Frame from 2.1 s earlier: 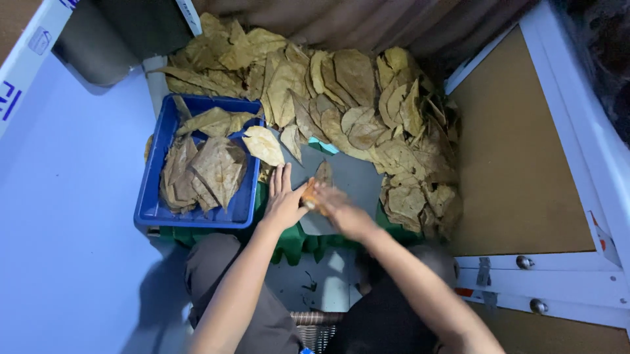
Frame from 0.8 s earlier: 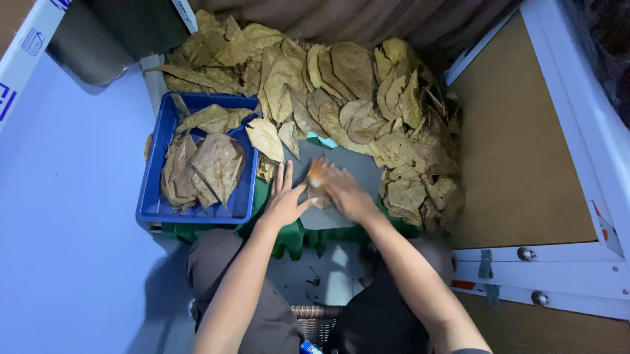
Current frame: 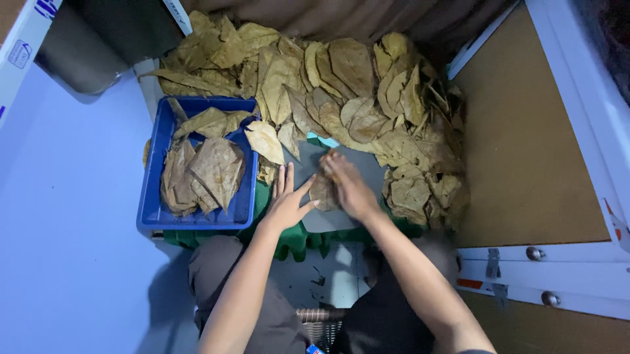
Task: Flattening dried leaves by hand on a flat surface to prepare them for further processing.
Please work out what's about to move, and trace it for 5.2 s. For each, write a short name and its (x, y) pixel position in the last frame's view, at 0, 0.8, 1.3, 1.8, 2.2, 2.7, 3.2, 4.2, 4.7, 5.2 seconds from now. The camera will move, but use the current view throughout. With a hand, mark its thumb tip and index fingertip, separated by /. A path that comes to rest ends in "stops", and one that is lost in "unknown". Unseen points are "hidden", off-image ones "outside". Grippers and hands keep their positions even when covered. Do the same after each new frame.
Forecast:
orange and white cloth pad: (330, 160) (308, 191) (325, 158) (337, 152) (328, 158) (317, 168) (309, 181) (332, 157) stops
left hand: (320, 199)/(315, 174) (316, 206)/(308, 181) (320, 201)/(316, 176) (320, 200)/(315, 175) (319, 201)/(315, 175) (319, 202)/(312, 178) (313, 204)/(304, 189) (320, 199)/(315, 174) stops
right hand: (339, 183)/(326, 157) (315, 212)/(300, 200) (325, 187)/(315, 167) (337, 178)/(328, 154) (329, 185)/(318, 162) (319, 195)/(306, 174) (310, 208)/(298, 190) (330, 184)/(325, 159) stops

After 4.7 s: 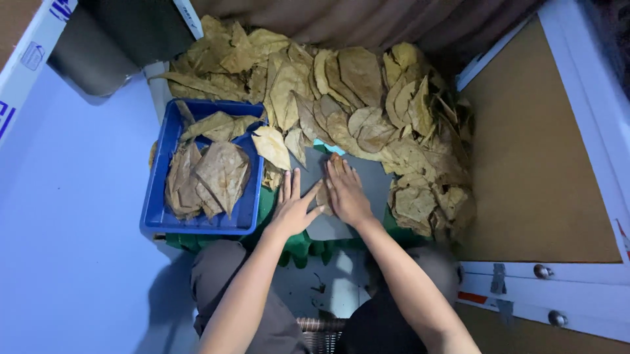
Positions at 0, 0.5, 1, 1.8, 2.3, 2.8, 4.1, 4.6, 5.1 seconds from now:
orange and white cloth pad: (335, 162) (336, 162) (328, 171) (334, 165) (332, 167) (323, 177) (342, 164) (333, 167) (325, 179)
right hand: (332, 188)/(327, 162) (332, 188)/(327, 163) (331, 198)/(321, 173) (335, 187)/(326, 163) (332, 191)/(324, 167) (326, 201)/(313, 179) (339, 186)/(332, 162) (331, 188)/(322, 168) (328, 203)/(313, 181)

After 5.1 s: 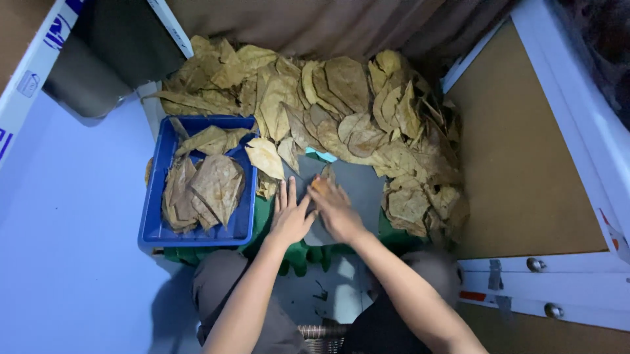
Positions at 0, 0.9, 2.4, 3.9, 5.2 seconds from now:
orange and white cloth pad: (318, 185) (337, 169) (323, 179) (318, 184) (365, 181)
small brown dried leaf: (328, 175) (328, 175) (328, 175) (328, 175) (306, 196)
left hand: (318, 210)/(310, 192) (319, 208)/(315, 187) (321, 208)/(314, 189) (318, 213)/(313, 193) (310, 204)/(304, 180)
right hand: (322, 208)/(307, 187) (335, 193)/(327, 168) (323, 203)/(313, 181) (320, 207)/(310, 189) (335, 198)/(313, 171)

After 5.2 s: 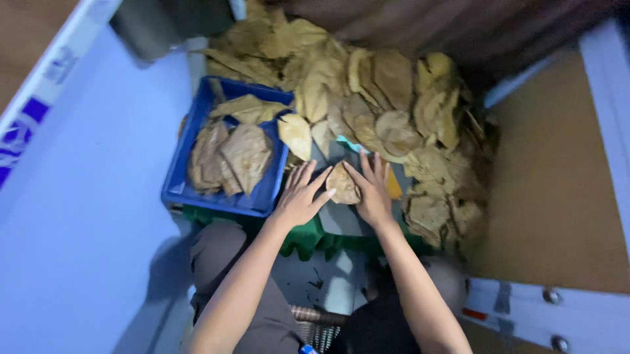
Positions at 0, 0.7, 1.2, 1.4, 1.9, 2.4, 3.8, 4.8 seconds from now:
small brown dried leaf: (342, 184) (243, 148) (254, 163) stops
large pointed brown dried leaf: (392, 79) (392, 79) (392, 79) (392, 79) (395, 75) (364, 63) (352, 183) (361, 185)
left hand: (334, 193)/(331, 168) (247, 180)/(242, 158) (305, 144)/(306, 119) (370, 111)/(368, 95) (377, 93)/(386, 79) (338, 74)/(352, 48) (349, 193)/(341, 171) (363, 201)/(353, 170)
right hand: (357, 192)/(342, 161) (259, 163)/(249, 160) (355, 121)/(352, 102) (390, 117)/(396, 91) (391, 110)/(398, 88) (393, 116)/(398, 82) (380, 188)/(386, 166) (381, 195)/(385, 164)

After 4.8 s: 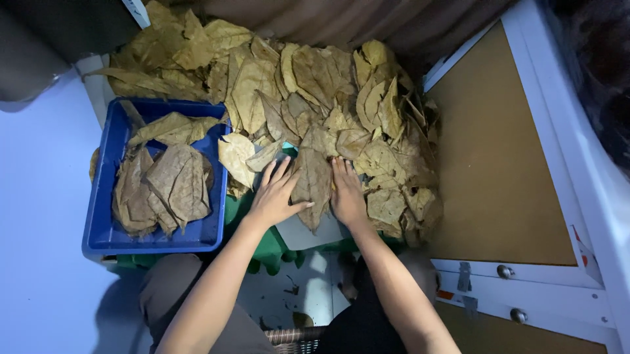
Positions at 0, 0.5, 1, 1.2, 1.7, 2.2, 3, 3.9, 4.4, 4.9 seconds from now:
orange and white cloth pad: hidden hidden (346, 170) (346, 169) (358, 164) (320, 193) (300, 200) (308, 192) (294, 199) (284, 207)
large pointed brown dried leaf: (312, 187) (306, 208) (294, 231) (295, 227) (296, 209) (286, 208) (295, 212) (308, 249) stops
rounded tan dried leaf: (328, 178) (329, 170) (326, 181) (337, 145) stops
left hand: (315, 205)/(300, 173) (312, 214)/(300, 185) (301, 222)/(291, 190) (306, 221)/(295, 190) (310, 214)/(296, 183) (303, 216)/(289, 181) (306, 226)/(296, 182) (304, 228)/(293, 184) (302, 228)/(288, 188) (300, 231)/(289, 188)
right hand: (336, 192)/(334, 160) (351, 180)/(352, 151) (344, 199)/(340, 165) (345, 190)/(340, 162) (362, 176)/(362, 150) (328, 207)/(317, 181) (312, 217)/(293, 198) (313, 203)/(300, 183) (302, 223)/(287, 204) (296, 228)/(276, 213)

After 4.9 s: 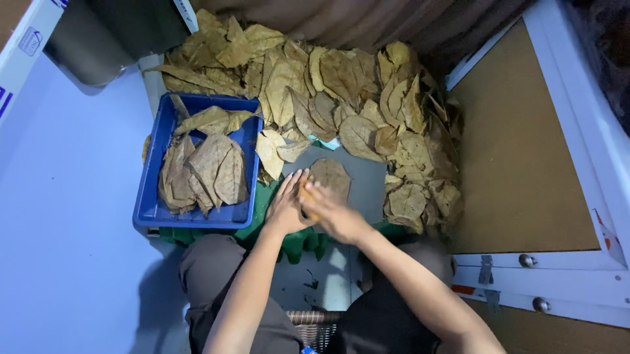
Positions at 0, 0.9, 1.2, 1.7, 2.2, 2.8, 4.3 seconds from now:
orange and white cloth pad: (306, 195) (323, 182) (327, 179) (337, 174) (334, 175) (339, 171) (313, 193)
right hand: (317, 217)/(299, 201) (330, 207)/(316, 193) (333, 198)/(321, 176) (335, 185)/(331, 165) (328, 196)/(319, 175) (339, 190)/(330, 167) (323, 219)/(306, 203)

